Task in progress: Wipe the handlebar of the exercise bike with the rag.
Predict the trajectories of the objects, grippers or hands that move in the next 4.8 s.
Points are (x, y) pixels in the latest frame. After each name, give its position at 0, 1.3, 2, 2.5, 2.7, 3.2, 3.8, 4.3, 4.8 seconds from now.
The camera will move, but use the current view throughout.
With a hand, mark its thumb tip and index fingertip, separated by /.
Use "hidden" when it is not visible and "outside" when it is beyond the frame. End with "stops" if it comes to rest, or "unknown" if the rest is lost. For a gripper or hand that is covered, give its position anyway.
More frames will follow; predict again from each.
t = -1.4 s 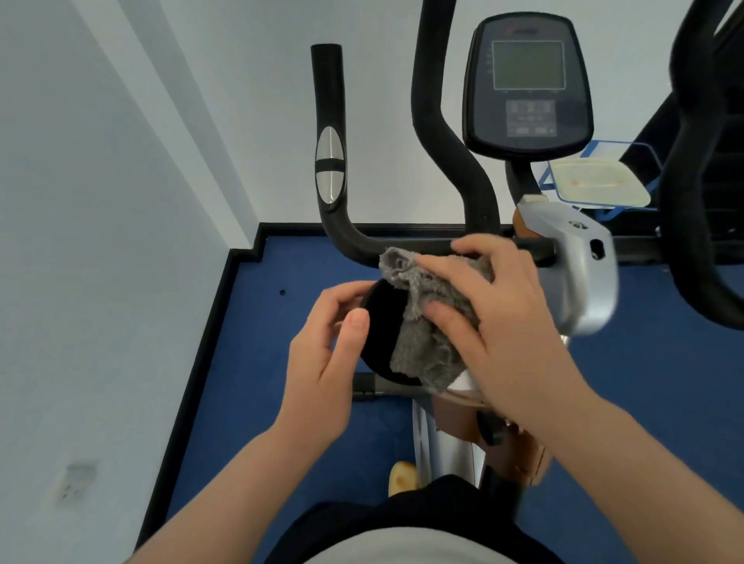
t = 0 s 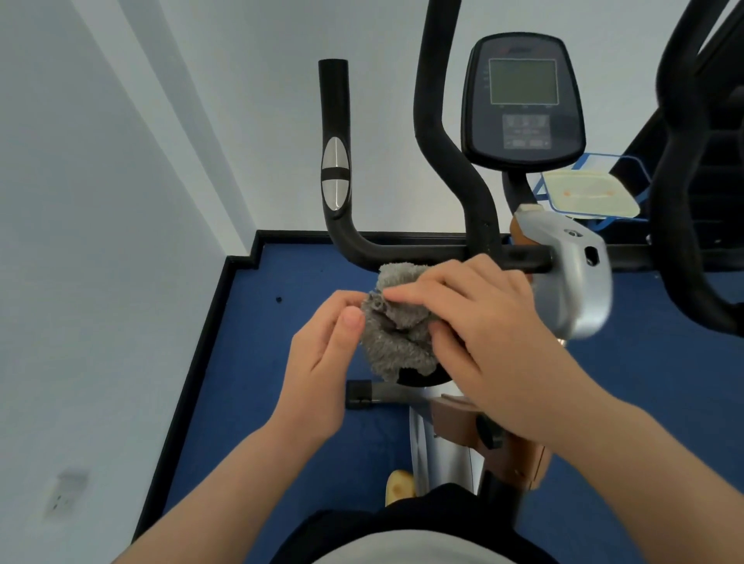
gray rag: (401, 322) (416, 291) (421, 304) (396, 306) (399, 298) (400, 289) (405, 278) (429, 297) (403, 278)
left hand: (364, 303)/(391, 312) (376, 307)/(386, 324) (376, 306)/(384, 321) (378, 306)/(369, 324) (377, 306)/(369, 325) (375, 301)/(381, 305) (384, 289)/(397, 288) (385, 292)/(404, 268) (371, 296)/(397, 273)
right hand: (437, 317)/(390, 295) (424, 282)/(418, 256) (429, 300)/(428, 260) (408, 285)/(398, 262) (403, 274)/(390, 252) (413, 267)/(404, 249) (418, 267)/(413, 251) (437, 295)/(445, 275) (417, 268)/(417, 245)

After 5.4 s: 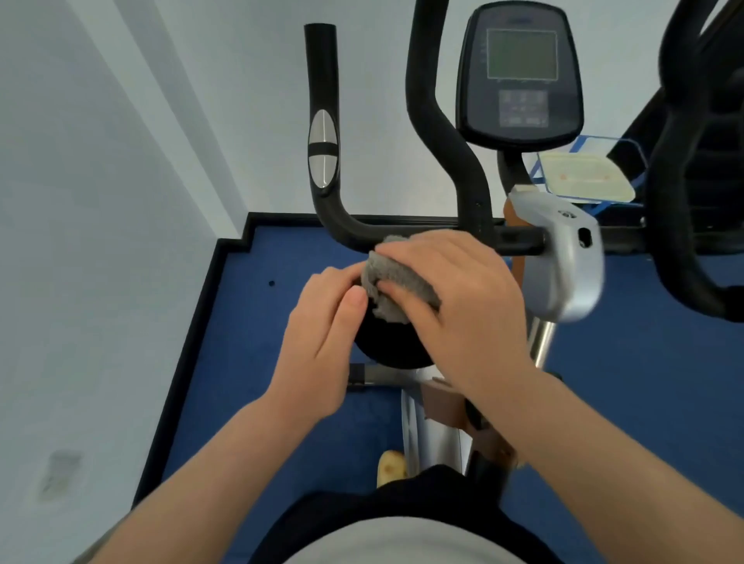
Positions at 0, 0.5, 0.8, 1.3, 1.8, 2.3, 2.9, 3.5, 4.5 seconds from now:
gray rag: (391, 280) (353, 275) (365, 279) (414, 281) (450, 260) (428, 264) (448, 269) (408, 263) (359, 275)
left hand: (356, 283)/(386, 281) (348, 302)/(361, 304) (320, 301)/(347, 304) (348, 278)/(368, 269) (369, 279)/(392, 259) (367, 283)/(390, 263) (371, 285)/(388, 258) (370, 285)/(381, 259) (369, 289)/(360, 298)
right hand: (387, 275)/(384, 251) (333, 239)/(355, 253) (338, 253)/(352, 264) (414, 267)/(407, 245) (454, 234)/(468, 227) (430, 254)/(448, 247) (448, 269)/(474, 242) (405, 245)/(420, 234) (364, 256)/(350, 247)

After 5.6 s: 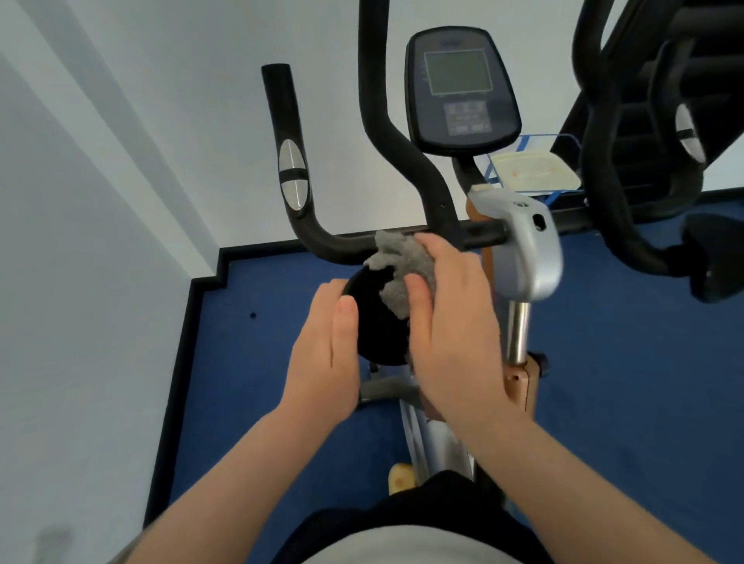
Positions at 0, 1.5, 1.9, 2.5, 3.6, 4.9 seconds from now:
gray rag: (401, 267) (355, 298) (371, 301) (384, 282) (380, 254) (363, 294)
left hand: (347, 293)/(372, 296) (330, 290)/(371, 299) (346, 267)/(380, 267) (355, 275)/(385, 273) (352, 277)/(379, 273) (338, 289)/(380, 297)
right hand: (411, 271)/(415, 236) (376, 297)/(366, 271) (395, 308)/(383, 282) (406, 283)/(396, 255) (386, 238)/(388, 225) (384, 283)/(369, 269)

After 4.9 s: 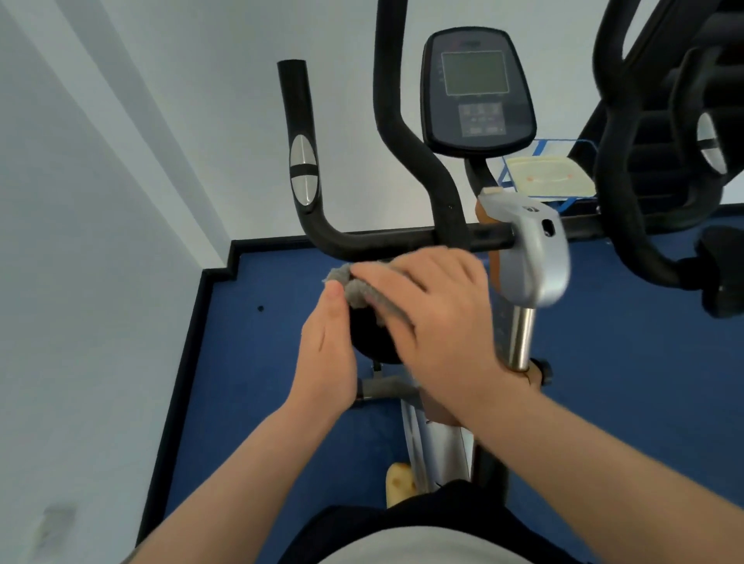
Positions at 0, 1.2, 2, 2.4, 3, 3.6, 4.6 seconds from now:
gray rag: (364, 292) (445, 236) (434, 218) (445, 215) (460, 222) (451, 209) (461, 241)
left hand: (339, 286)/(381, 295) (397, 239)/(383, 272) (397, 238)/(383, 272) (398, 238)/(384, 273) (398, 238)/(385, 271) stops
right hand: (385, 281)/(371, 267) (456, 231)/(451, 206) (429, 215)/(430, 186) (457, 211)/(452, 189) (474, 196)/(474, 191) (447, 194)/(453, 188) (459, 230)/(459, 230)

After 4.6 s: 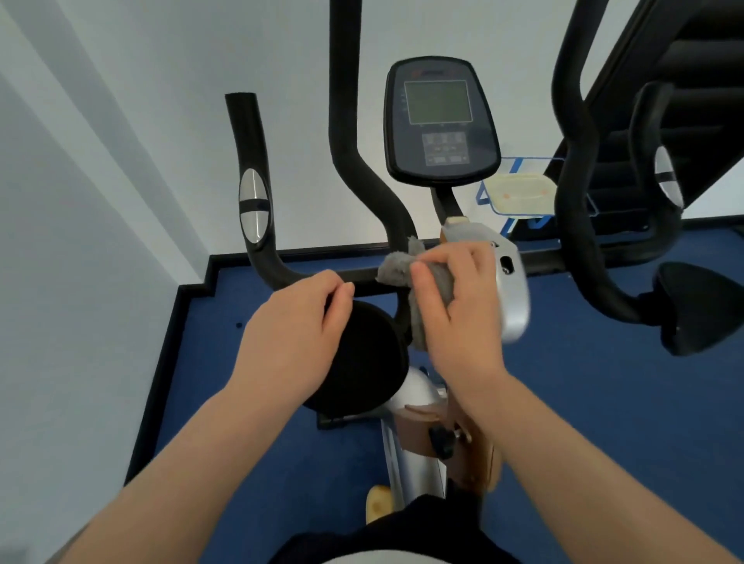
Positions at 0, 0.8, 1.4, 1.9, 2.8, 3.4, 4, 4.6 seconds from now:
gray rag: (416, 283) (409, 300) (397, 222) (413, 285) (427, 254) (440, 261) (435, 270) (449, 270)
right hand: (413, 270)/(413, 270) (397, 310)/(394, 299) (390, 212)/(387, 187) (414, 300)/(416, 266) (437, 251)/(429, 252) (431, 265)/(441, 232) (436, 276)/(434, 241) (456, 260)/(451, 228)

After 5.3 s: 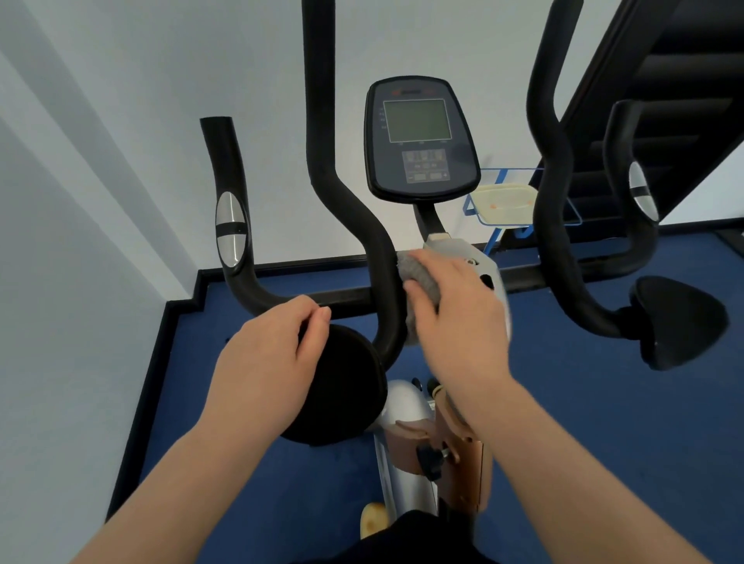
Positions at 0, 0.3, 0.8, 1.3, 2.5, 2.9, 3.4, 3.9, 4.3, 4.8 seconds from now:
gray rag: (415, 283) (414, 288) (412, 286) (414, 289) (368, 220) (329, 160) (316, 150) (297, 164) (305, 187) (316, 114)
left hand: (325, 305)/(319, 340) (325, 306)/(319, 341) (326, 305)/(319, 340) (325, 305)/(317, 340) (318, 263)/(323, 283) (266, 133)/(271, 149) (261, 93)/(265, 122) (248, 94)/(234, 130) stops
right hand: (411, 276)/(412, 246) (414, 273)/(411, 253) (416, 295)/(405, 266) (423, 283)/(405, 258) (369, 227)/(353, 195) (325, 170)/(313, 134) (310, 149)/(283, 127) (282, 197)/(272, 166) (279, 212)/(298, 199) (295, 127)/(301, 103)

